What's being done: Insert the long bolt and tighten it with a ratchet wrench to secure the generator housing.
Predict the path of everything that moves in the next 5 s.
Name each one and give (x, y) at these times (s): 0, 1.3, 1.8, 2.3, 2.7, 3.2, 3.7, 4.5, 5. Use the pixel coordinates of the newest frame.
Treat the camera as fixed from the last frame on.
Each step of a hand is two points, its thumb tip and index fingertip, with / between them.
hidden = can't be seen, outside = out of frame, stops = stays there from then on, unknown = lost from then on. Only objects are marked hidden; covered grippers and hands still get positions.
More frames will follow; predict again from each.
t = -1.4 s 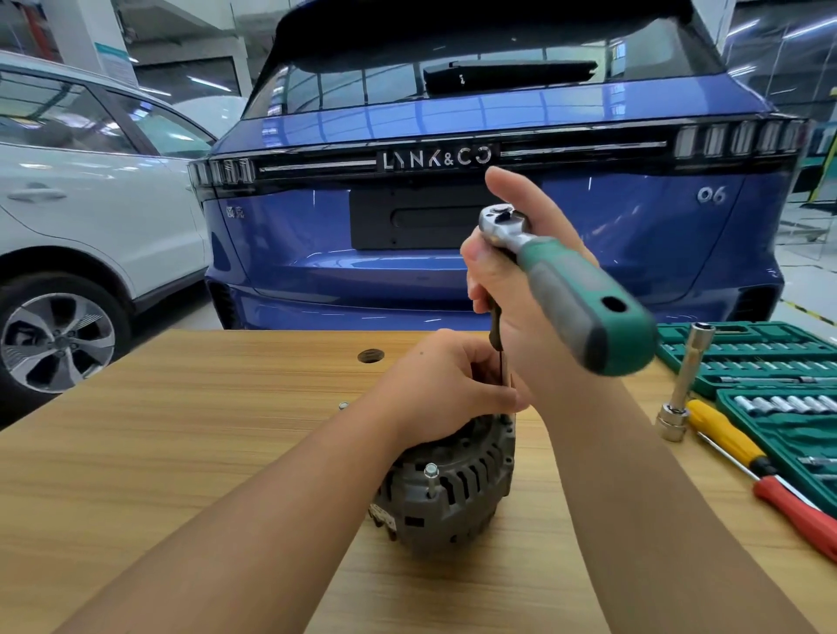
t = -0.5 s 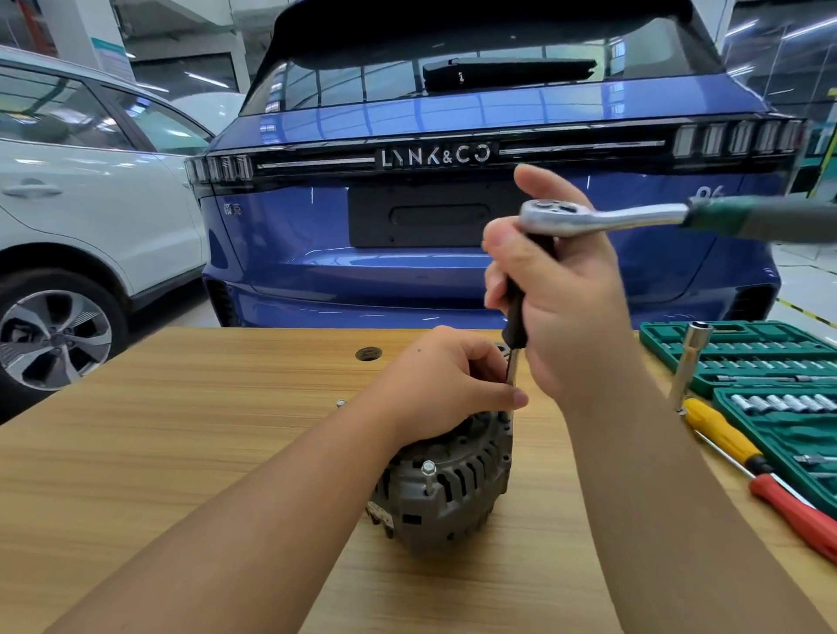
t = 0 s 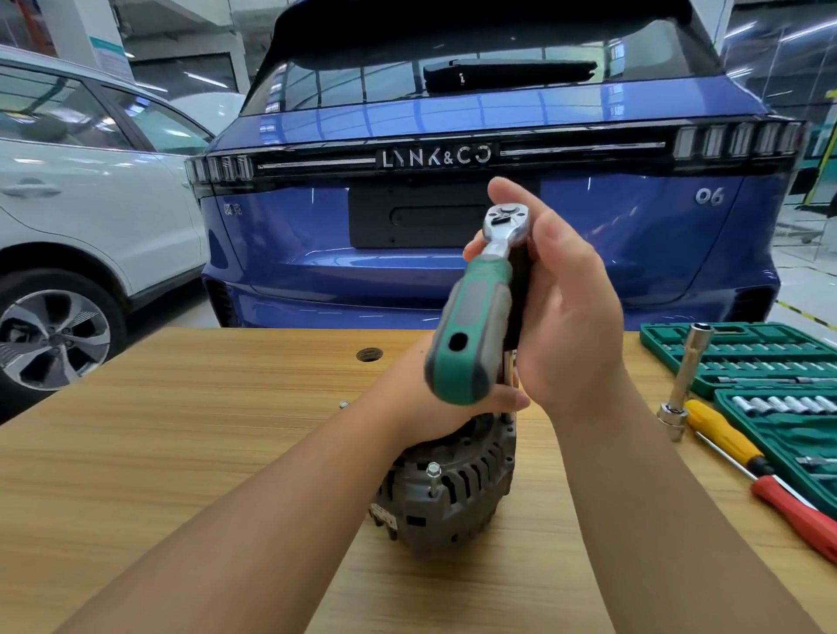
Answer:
green-handled ratchet wrench with extension: (489, 272) (506, 271) (574, 277) (475, 266) (642, 194) (583, 252) (647, 202) (432, 216) (553, 244)
left hand: (523, 398)/(503, 363) (531, 398)/(522, 384) (512, 388)/(520, 382) (516, 399)/(515, 393) (530, 392)/(517, 393) (528, 392)/(516, 392) (528, 394)/(517, 392) (529, 395)/(522, 394) (523, 390)/(523, 387)
right hand: (526, 226)/(481, 188) (509, 205)/(493, 197) (453, 246)/(474, 182) (495, 213)/(481, 187) (505, 231)/(512, 196) (542, 223)/(511, 178) (502, 227)/(510, 198) (500, 203)/(496, 216) (474, 244)/(501, 169)

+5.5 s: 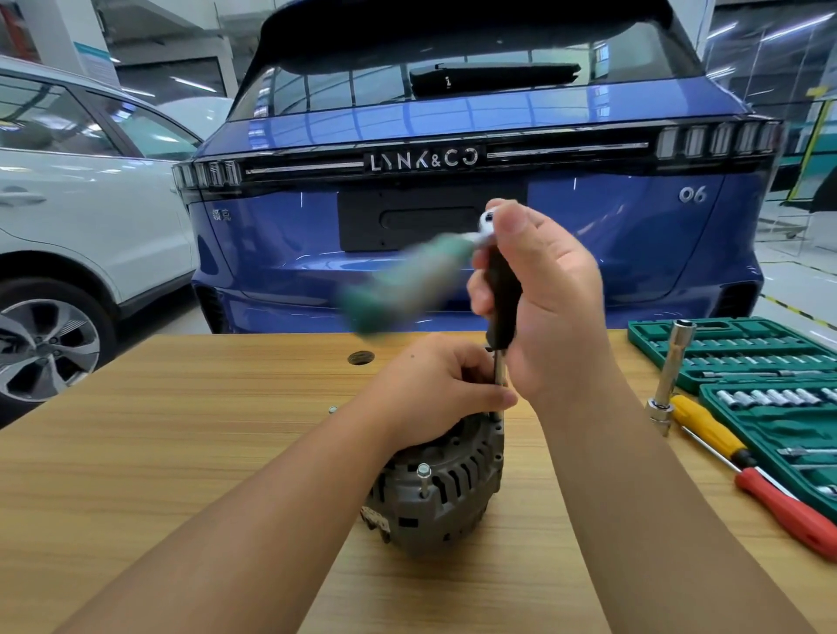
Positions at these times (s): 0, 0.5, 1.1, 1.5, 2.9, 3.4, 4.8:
green-handled ratchet wrench with extension: (455, 248) (537, 253) (447, 192) (503, 249) (458, 277) (514, 268) (495, 265)
left hand: (515, 392)/(508, 392) (513, 389)/(508, 389) (515, 394)/(510, 396) (512, 391)/(507, 390) (504, 392)/(496, 371) (509, 392)/(513, 391) (515, 396)/(509, 388)
right hand: (489, 212)/(475, 225) (457, 243)/(482, 176) (479, 221)/(482, 243) (454, 250)/(465, 188) (470, 228)/(457, 196) (467, 243)/(486, 164) (503, 218)/(485, 183)

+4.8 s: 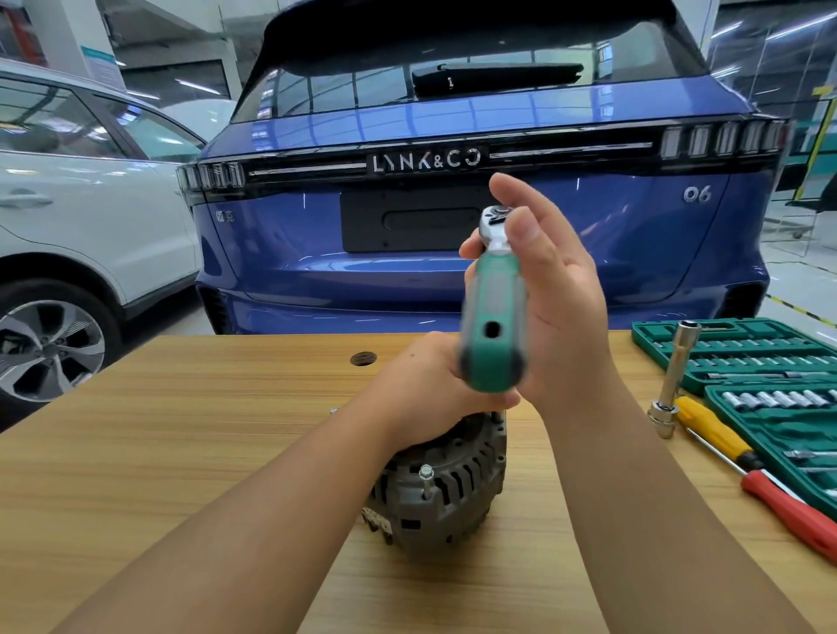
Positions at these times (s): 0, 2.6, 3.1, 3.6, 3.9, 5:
green-handled ratchet wrench with extension: (497, 265) (458, 259) (649, 211) (574, 243) (425, 247) (423, 226)
right hand: (504, 218)/(486, 183) (492, 211)/(477, 203) (465, 248)/(490, 192) (497, 190)/(464, 195) (478, 207)/(483, 192) (488, 210)/(488, 217)

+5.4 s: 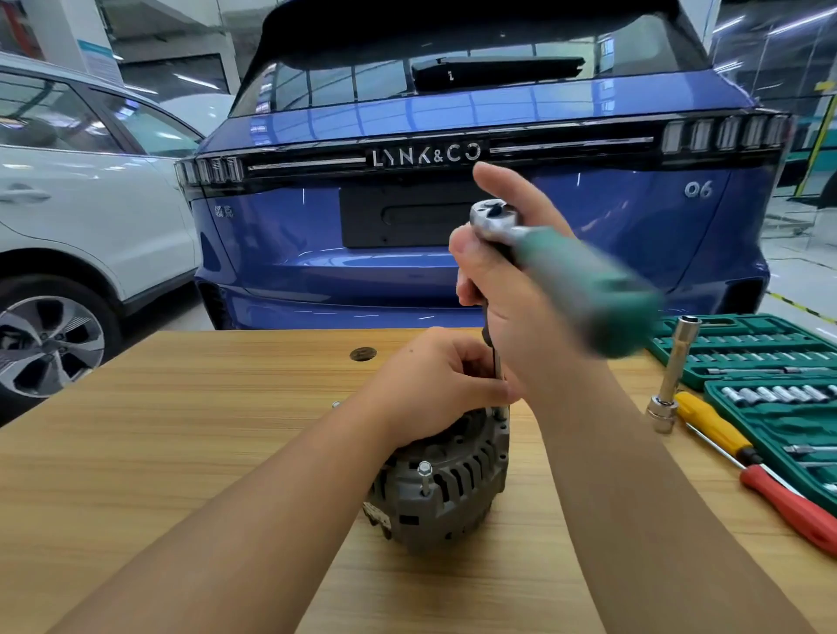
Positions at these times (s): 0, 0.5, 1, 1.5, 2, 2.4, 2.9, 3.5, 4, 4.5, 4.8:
green-handled ratchet wrench with extension: (534, 246) (472, 259) (509, 249) (428, 246) (502, 244) (505, 263) (620, 226) (483, 244) (617, 238) (555, 241) (613, 193)
right hand: (452, 241)/(468, 175) (485, 210)/(471, 198) (461, 242)/(487, 164) (478, 209)/(473, 208) (455, 243)/(472, 171) (500, 215)/(475, 186) (465, 234)/(489, 176) (491, 199)/(484, 204) (467, 228)/(487, 176) (531, 193)/(484, 184) (489, 215)/(490, 228)

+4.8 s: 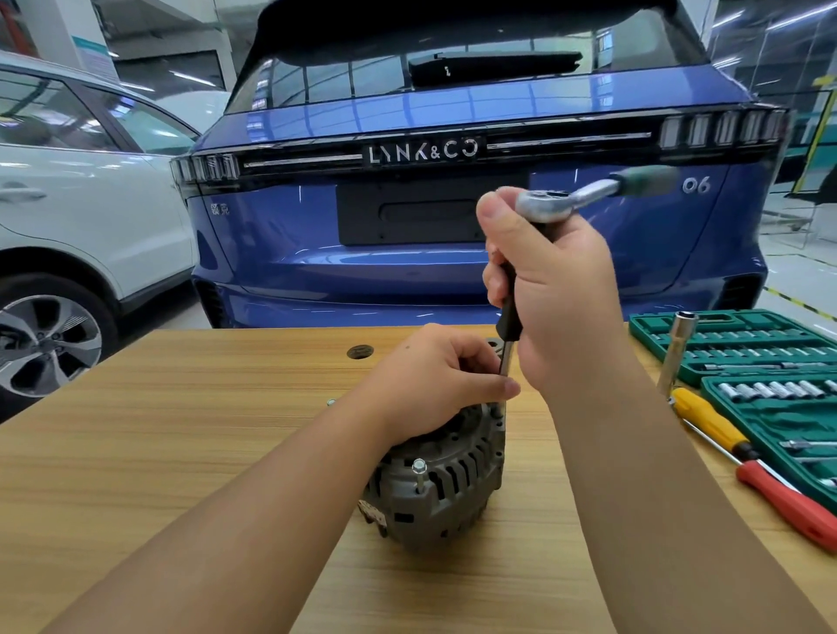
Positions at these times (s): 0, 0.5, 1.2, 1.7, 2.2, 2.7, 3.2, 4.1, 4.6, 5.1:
green-handled ratchet wrench with extension: (609, 187) (582, 226) (591, 212) (520, 242) (626, 213) (575, 237) (585, 171) (601, 188) (565, 246) (594, 190)
right hand: (483, 210)/(485, 224) (484, 221)/(479, 164) (456, 228)/(476, 162) (501, 186)/(471, 181) (456, 226)/(474, 162) (512, 199)/(455, 193) (467, 233)/(480, 200) (487, 212)/(491, 203) (501, 220)/(480, 156) (498, 213)/(504, 200)

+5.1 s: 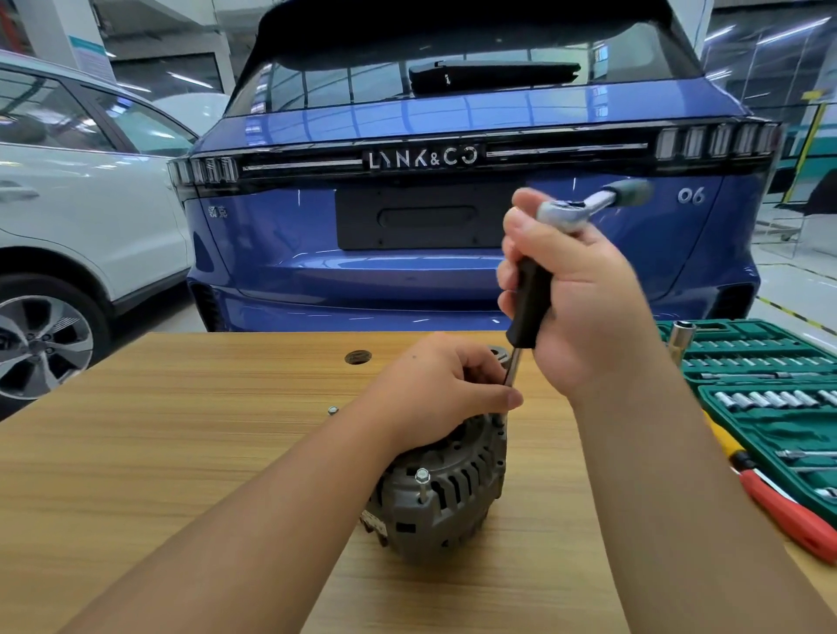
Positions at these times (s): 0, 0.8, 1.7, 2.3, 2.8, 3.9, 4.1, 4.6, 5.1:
green-handled ratchet wrench with extension: (599, 201) (487, 250) (528, 252) (528, 249) (457, 231) (575, 195) (662, 229) (463, 245) (632, 199)
right hand: (504, 223)/(509, 210) (497, 210)/(486, 196) (516, 203)/(478, 187) (458, 240)/(479, 175) (498, 203)/(488, 208) (493, 212)/(497, 239) (477, 237)/(500, 169) (498, 216)/(464, 227) (482, 238)/(499, 197)

